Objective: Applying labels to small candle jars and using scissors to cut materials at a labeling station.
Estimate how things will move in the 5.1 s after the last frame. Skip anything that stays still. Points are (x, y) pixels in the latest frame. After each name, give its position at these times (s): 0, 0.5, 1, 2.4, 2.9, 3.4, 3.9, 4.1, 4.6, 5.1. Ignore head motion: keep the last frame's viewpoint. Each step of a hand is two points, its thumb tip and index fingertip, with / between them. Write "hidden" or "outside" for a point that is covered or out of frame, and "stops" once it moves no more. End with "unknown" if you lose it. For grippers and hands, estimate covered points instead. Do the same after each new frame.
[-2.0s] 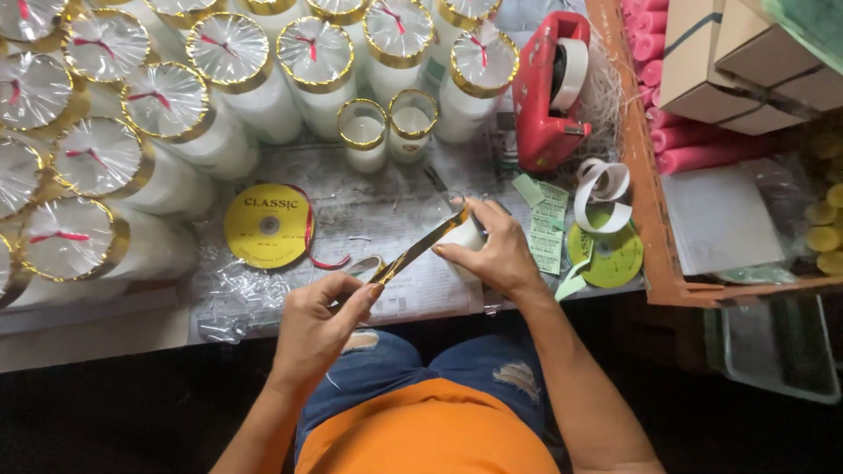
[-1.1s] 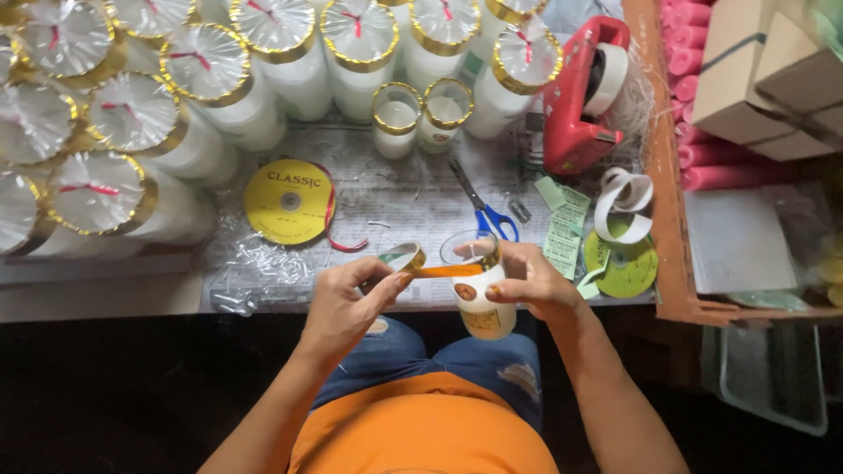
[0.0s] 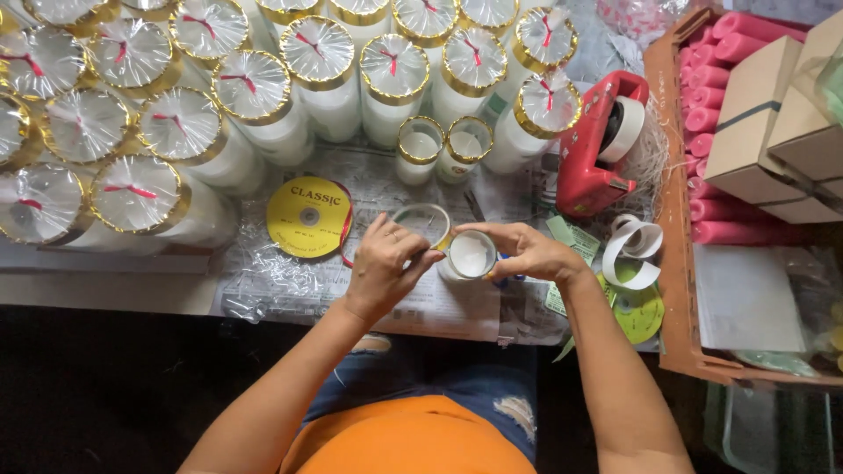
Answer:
roll of gold tape: (420, 228) (421, 236) (376, 231) (439, 213) (409, 247) (401, 194) (425, 206) (429, 206) (408, 236) (391, 204)
left hand: (442, 252)/(426, 254) (452, 258)/(430, 269) (406, 268)/(389, 275) (453, 241)/(438, 240) (444, 269)/(424, 278) (422, 229)/(406, 229) (443, 234)/(431, 234) (446, 233)/(433, 233) (444, 259)/(425, 268) (409, 244)/(394, 251)
right hand: (483, 281)/(457, 234) (443, 279)/(498, 224) (447, 262)/(492, 227) (452, 297)/(500, 245) (439, 272)/(478, 227) (452, 293)/(478, 236) (469, 292)/(473, 218) (454, 303)/(500, 246) (437, 278)/(471, 209) (437, 270)/(477, 222)

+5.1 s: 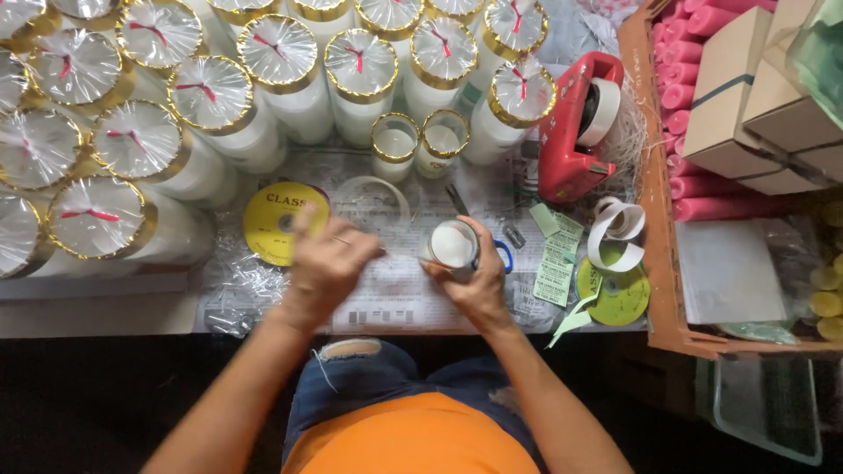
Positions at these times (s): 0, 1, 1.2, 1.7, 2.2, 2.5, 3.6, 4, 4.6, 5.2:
small glass candle jar with gold trim: (450, 248) (439, 261) (437, 257) (442, 249) (452, 249) (448, 263) stops
roll of gold tape: (370, 207) (391, 203) (395, 202) (386, 226) (361, 210) (381, 208) (399, 242) (392, 239) (376, 242) (368, 245)
blue-handled scissors: (477, 229) (477, 229) (477, 229) (477, 229) (477, 229) (477, 229) (477, 229) (476, 231) (478, 239) (399, 284)
left hand: (392, 246)/(377, 254) (411, 231)/(403, 231) (412, 230)/(405, 228) (410, 250)/(402, 254) (382, 247)/(367, 258) (398, 239)/(388, 244) (424, 266)/(410, 277) (419, 267)/(405, 276) (413, 274)/(398, 276) (389, 273)/(386, 287)
right hand: (424, 269)/(460, 218) (439, 307)/(460, 226) (418, 295)/(466, 244) (435, 288)/(459, 216) (428, 274)/(461, 226) (436, 292)/(442, 229) (422, 295)/(460, 230) (483, 277)/(483, 241) (519, 262)/(512, 238) (497, 285)/(501, 289)

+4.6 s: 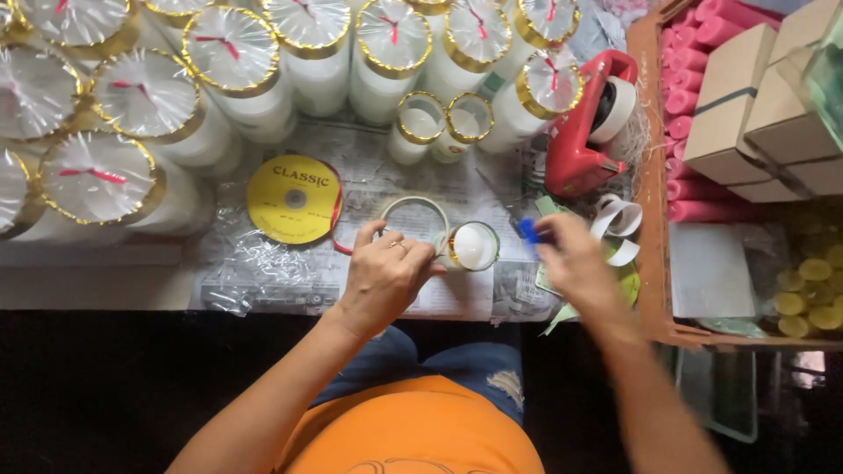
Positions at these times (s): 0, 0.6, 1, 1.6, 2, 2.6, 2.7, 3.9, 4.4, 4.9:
small glass candle jar with gold trim: (470, 248) (470, 248) (470, 248) (470, 248) (470, 248) (469, 217) (466, 192) (484, 184) stops
roll of gold tape: (412, 224) (406, 226) (407, 224) (409, 225) (359, 198) (361, 207) stops
blue-handled scissors: (522, 226) (494, 266) (482, 266) (521, 236) (545, 217) (483, 243) (491, 244) stops
left hand: (443, 258)/(426, 259) (417, 256)/(415, 270) (414, 253)/(414, 271) (422, 258)/(420, 265) (386, 231)/(383, 211) (469, 246)/(458, 191) (473, 221)/(450, 168) (437, 254)/(423, 204) (518, 237)/(499, 221) (501, 230)/(493, 233)
right hand: (536, 251)/(532, 227) (538, 273)/(539, 277) (530, 277)/(534, 288) (477, 255)/(485, 269) (564, 244)/(565, 228) (493, 255)/(492, 249) (510, 245)/(500, 240) (553, 201)/(548, 200) (533, 231)/(524, 245) (561, 237)/(487, 217)

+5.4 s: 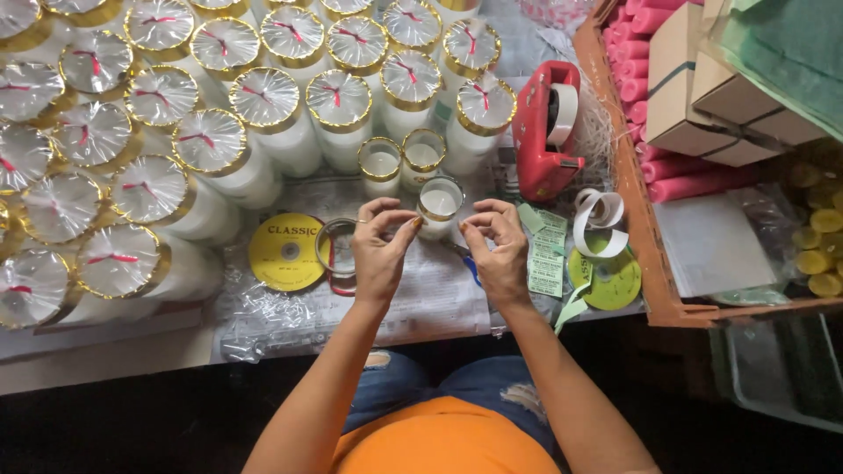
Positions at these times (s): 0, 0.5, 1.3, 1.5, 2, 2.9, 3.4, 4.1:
small glass candle jar with gold trim: (439, 205) (439, 205) (439, 205) (439, 205) (437, 198) (422, 217) stops
left hand: (419, 221)/(416, 217) (421, 210)/(417, 204) (414, 203)/(413, 198) (417, 218)/(420, 215) (438, 214)/(431, 221) (438, 241)/(428, 226) (405, 251)/(396, 239) (399, 258)/(392, 233)
right hand: (464, 225)/(466, 223) (460, 218)/(462, 217) (471, 204)/(472, 202) (463, 219)/(462, 215) (442, 217)/(446, 219) (568, 149)/(568, 156) (548, 195)/(550, 198) (459, 242)/(453, 261)

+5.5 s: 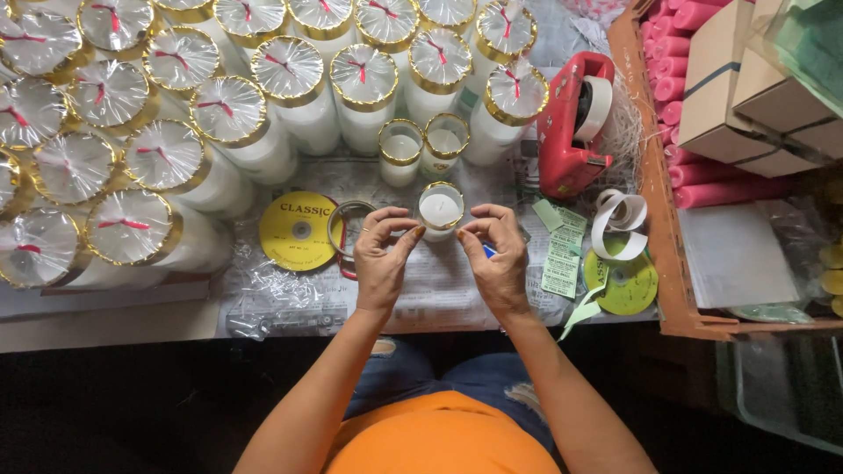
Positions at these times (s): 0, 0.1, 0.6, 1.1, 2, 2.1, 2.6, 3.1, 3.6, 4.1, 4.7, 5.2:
small glass candle jar with gold trim: (440, 211) (440, 211) (440, 211) (438, 214) (432, 223) (428, 224) (428, 228) stops
left hand: (424, 226)/(417, 222) (423, 225)/(418, 220) (419, 221)/(414, 215) (429, 239)/(433, 235) (444, 239)/(433, 247) (448, 242)/(436, 244) (418, 259)/(404, 233) (443, 257)/(400, 190) (432, 271)/(425, 273) (425, 274)/(419, 274) (416, 246)/(411, 245) (415, 233)/(410, 231)
right hand: (462, 230)/(466, 231) (460, 229)/(465, 230) (459, 225)/(470, 215) (448, 239)/(443, 237) (610, 142)/(612, 143) (600, 142)/(601, 150) (589, 189)/(588, 193) (491, 237)/(483, 252) (457, 255)/(461, 267) (459, 274)/(457, 273) (454, 251)/(459, 250) (458, 236)/(465, 228)

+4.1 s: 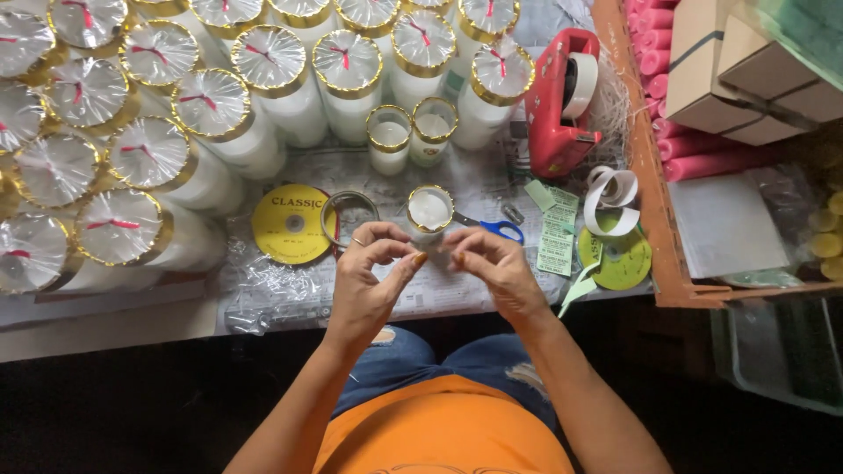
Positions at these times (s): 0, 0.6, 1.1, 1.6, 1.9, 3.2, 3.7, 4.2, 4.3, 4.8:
small glass candle jar with gold trim: (429, 213) (429, 213) (429, 213) (431, 204) (428, 204) (332, 144) stops
small plain glass candle jar: hidden hidden hidden hidden hidden outside outside outside outside (446, 222)
left hand: (423, 254)/(417, 254) (412, 228)/(407, 227) (410, 215)/(405, 213) (424, 219)/(428, 227) (418, 219)/(417, 230) unknown
right hand: (456, 254)/(454, 253) (450, 232)/(455, 231) (453, 217)/(460, 209) (436, 224)/(433, 223) (436, 223)/(444, 230) outside outside outside outside (460, 190)/(455, 169)

